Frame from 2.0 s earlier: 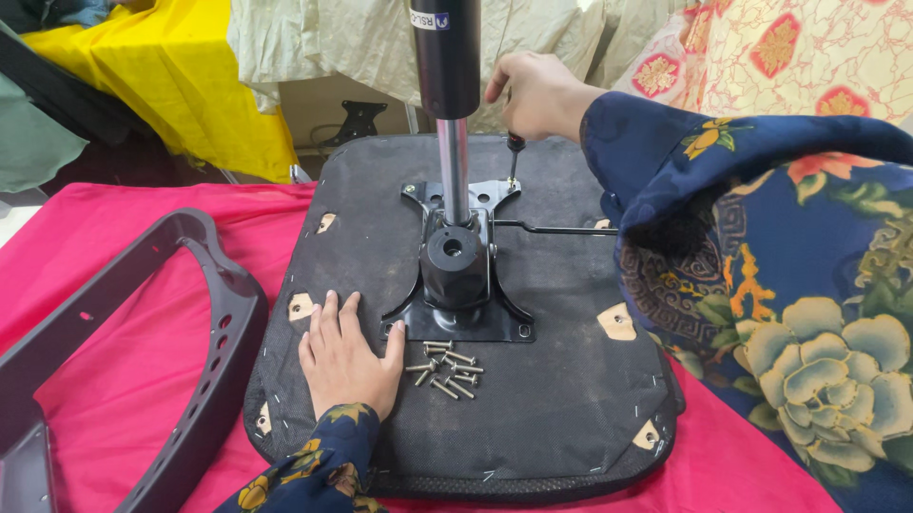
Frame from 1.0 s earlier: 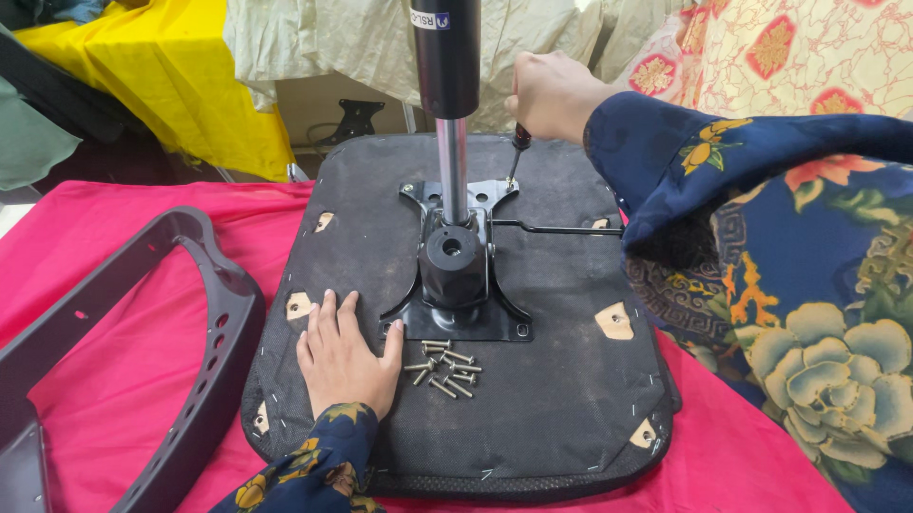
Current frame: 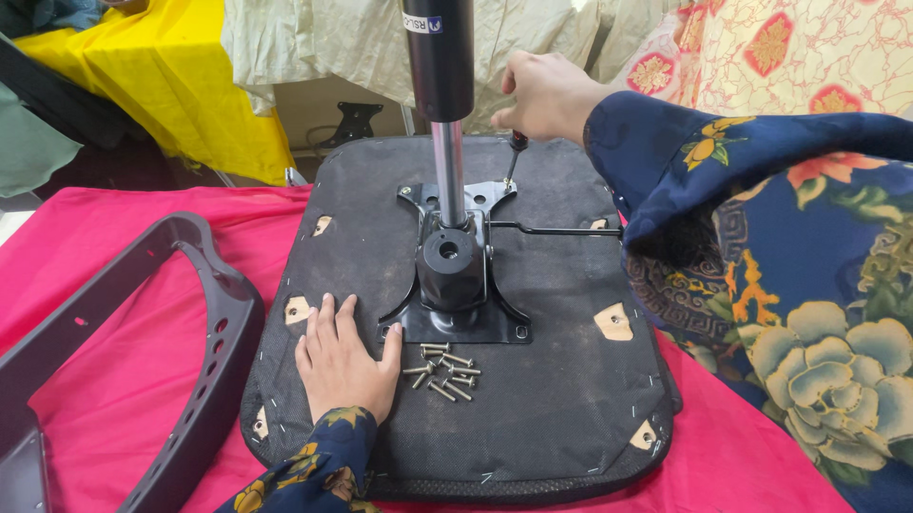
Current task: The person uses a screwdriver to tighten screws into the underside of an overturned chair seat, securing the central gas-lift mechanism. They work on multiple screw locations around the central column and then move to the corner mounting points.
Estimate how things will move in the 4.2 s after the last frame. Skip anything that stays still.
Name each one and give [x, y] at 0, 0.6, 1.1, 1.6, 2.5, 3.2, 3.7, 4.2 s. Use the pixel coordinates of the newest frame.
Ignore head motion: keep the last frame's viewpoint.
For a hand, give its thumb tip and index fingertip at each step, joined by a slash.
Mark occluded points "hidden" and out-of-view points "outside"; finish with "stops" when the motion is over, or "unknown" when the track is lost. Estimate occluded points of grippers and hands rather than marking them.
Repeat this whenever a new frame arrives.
right hand: [499, 119]/[515, 87] [507, 121]/[513, 93] [523, 127]/[512, 99] [510, 96]/[542, 103] [523, 118]/[505, 95] [515, 105]/[513, 95] [524, 111]/[541, 117] [508, 110]/[525, 81]

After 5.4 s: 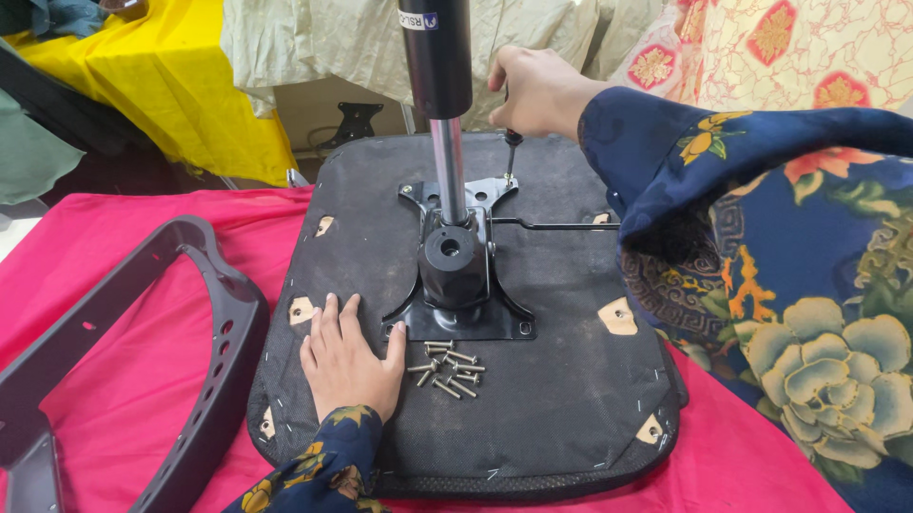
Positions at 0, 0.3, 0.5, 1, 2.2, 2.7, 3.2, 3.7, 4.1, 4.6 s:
right hand: [502, 119]/[506, 89] [514, 99]/[513, 93] [526, 122]/[513, 101] [509, 111]/[506, 100] [511, 104]/[542, 111] [487, 122]/[510, 92] [522, 118]/[509, 94] [509, 116]/[511, 111] [529, 130]/[513, 123] [516, 132]/[510, 112]

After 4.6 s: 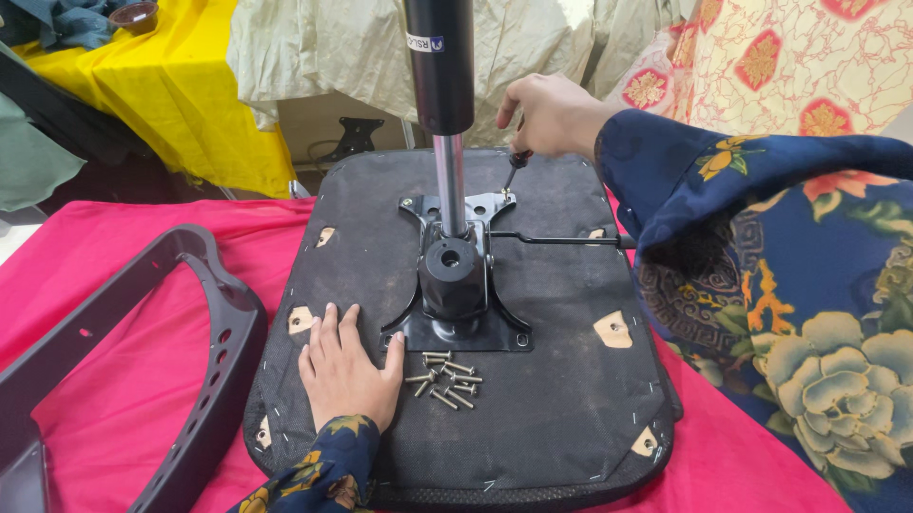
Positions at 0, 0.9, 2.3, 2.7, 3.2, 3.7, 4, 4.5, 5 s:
red and black handled screwdriver: [519, 157] [519, 156] [531, 183] [515, 166] [535, 148] [595, 239] [572, 325] [515, 346] [519, 344]
silver screw: [505, 192] [505, 191] [507, 196] hidden hidden hidden [535, 368] [481, 389] [487, 384]
right hand: [516, 147]/[511, 128] [503, 135]/[526, 113] [524, 200]/[546, 205] [504, 195]/[524, 193] [512, 180]/[526, 173] [543, 269]/[569, 262] [538, 363]/[555, 353] [492, 388]/[507, 378] [497, 376]/[503, 372]

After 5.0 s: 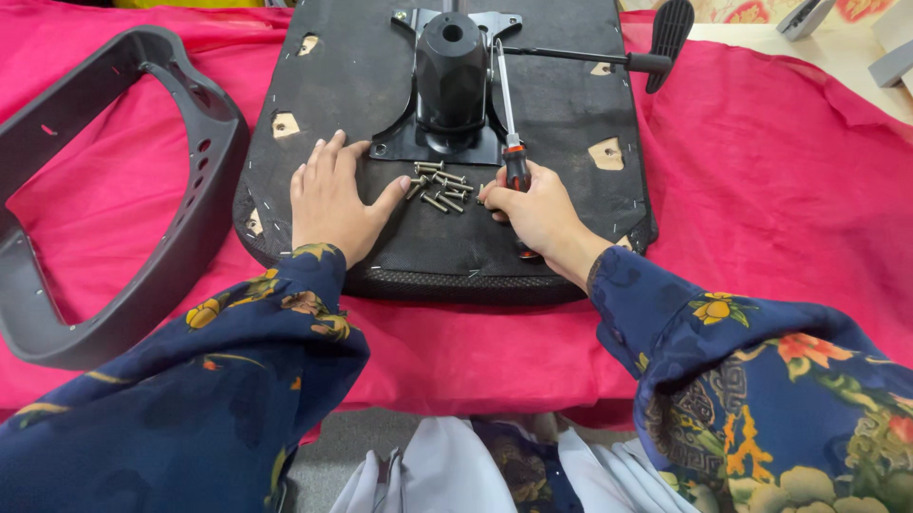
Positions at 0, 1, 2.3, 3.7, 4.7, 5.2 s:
red and black handled screwdriver: [515, 158] [253, 78] outside outside outside outside
silver screw: [481, 195] [416, 168] stops
silver screw: [399, 16] [399, 16] [417, 21] [424, 22] [430, 21] [436, 23]
left hand: [404, 184]/[359, 143] [357, 201]/[333, 145] [337, 208]/[331, 149] [337, 206]/[332, 148] [334, 203]/[329, 146] [332, 200]/[325, 144]
right hand: [490, 192]/[497, 188] [247, 117]/[254, 102] outside outside outside outside

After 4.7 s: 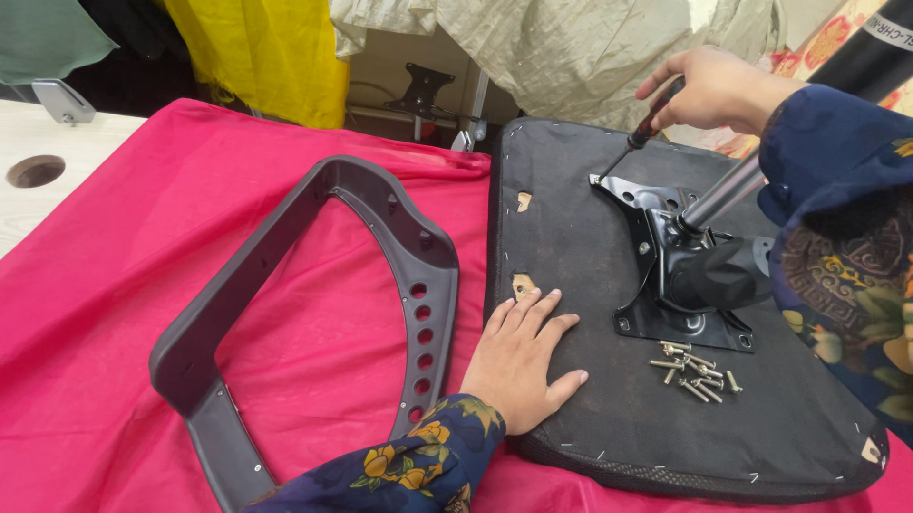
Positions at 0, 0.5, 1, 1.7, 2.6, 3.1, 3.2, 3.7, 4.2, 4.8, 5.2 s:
red and black handled screwdriver: [645, 130] [647, 131] [645, 128] [634, 130] [636, 138] [635, 149] [637, 149] [638, 139] [647, 141] [642, 133] [645, 127]
left hand: [584, 376]/[571, 314] [582, 374]/[572, 314] [580, 370]/[571, 314] [580, 371]/[571, 315] [582, 395]/[561, 318] [578, 396]/[554, 320] [578, 395]/[553, 321] [592, 393]/[555, 312] [600, 389]/[560, 307] stops
right hand: [658, 123]/[647, 102] [654, 108]/[665, 96] [649, 100]/[661, 100] [646, 116]/[633, 96] [637, 114]/[648, 111] [636, 134]/[645, 111] [634, 127]/[650, 111] [650, 131]/[640, 105] [648, 114]/[660, 101] [641, 101]/[654, 99] [644, 101]/[668, 75]

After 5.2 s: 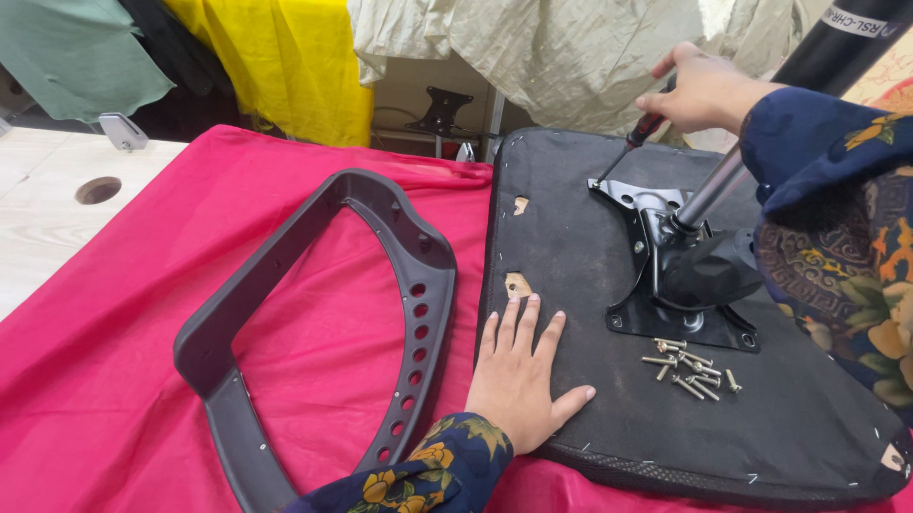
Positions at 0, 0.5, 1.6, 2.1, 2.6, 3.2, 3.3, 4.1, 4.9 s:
right hand: [640, 104]/[665, 78] [652, 124]/[643, 97] [660, 97]/[657, 83] [652, 112]/[654, 102] [658, 93]/[652, 86] [658, 109]/[657, 77] [657, 109]/[661, 82] [652, 108]/[650, 92] [653, 102]/[682, 91]

